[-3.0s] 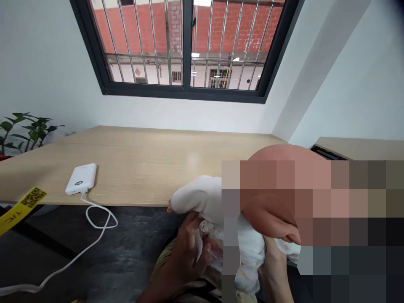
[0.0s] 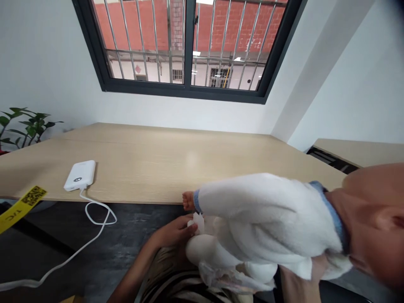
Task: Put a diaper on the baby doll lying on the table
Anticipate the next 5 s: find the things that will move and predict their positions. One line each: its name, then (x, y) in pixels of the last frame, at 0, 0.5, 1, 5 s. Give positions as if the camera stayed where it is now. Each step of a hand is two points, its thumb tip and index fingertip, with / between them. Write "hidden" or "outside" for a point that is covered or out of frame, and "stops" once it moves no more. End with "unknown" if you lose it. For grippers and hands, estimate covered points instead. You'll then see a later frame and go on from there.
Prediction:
baby doll in white outfit: hidden hidden (280, 171) (203, 158)
white disposable diaper: (218, 268) (221, 257) (214, 273) (221, 270)
left hand: (200, 224)/(207, 230) (195, 228)/(203, 238) (203, 187)/(211, 171) (199, 262)/(210, 259)

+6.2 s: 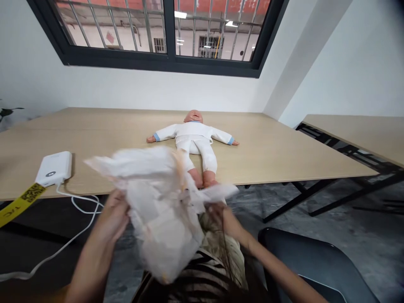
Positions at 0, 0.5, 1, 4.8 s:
white disposable diaper: hidden (103, 199) (107, 197) (212, 207)
right hand: (213, 211)/(209, 203) (220, 218)/(215, 203) (224, 213)/(219, 204) (224, 194)/(219, 191)

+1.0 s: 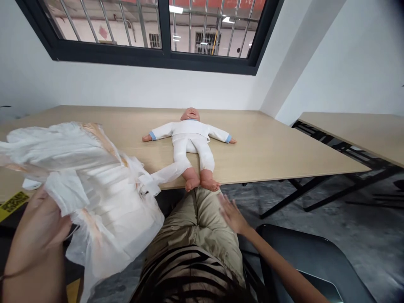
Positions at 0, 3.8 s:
white disposable diaper: (101, 198) (210, 205)
right hand: (222, 210)/(218, 202) (222, 192)/(217, 189)

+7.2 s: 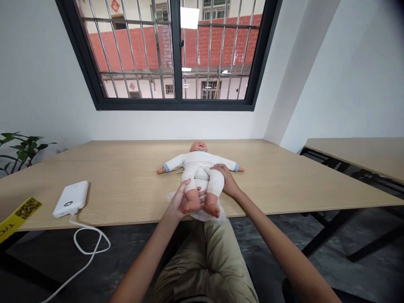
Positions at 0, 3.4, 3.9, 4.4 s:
white disposable diaper: (201, 205) (200, 173) stops
left hand: (191, 180)/(199, 187) (193, 162)/(187, 168) (202, 166)/(198, 155) (204, 174)/(203, 163)
right hand: (214, 178)/(210, 170) (210, 159)/(213, 165) stops

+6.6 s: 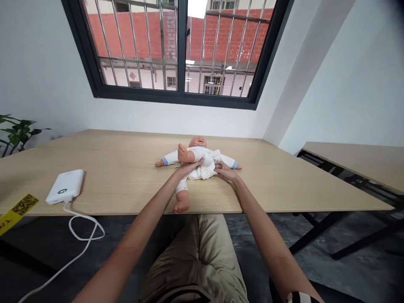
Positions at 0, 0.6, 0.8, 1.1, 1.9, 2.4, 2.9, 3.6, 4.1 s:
right hand: (212, 171)/(214, 164) (223, 163)/(224, 162) (221, 164)/(221, 169) (213, 163)/(211, 162) (218, 164)/(220, 163) (213, 169)/(213, 168) unknown

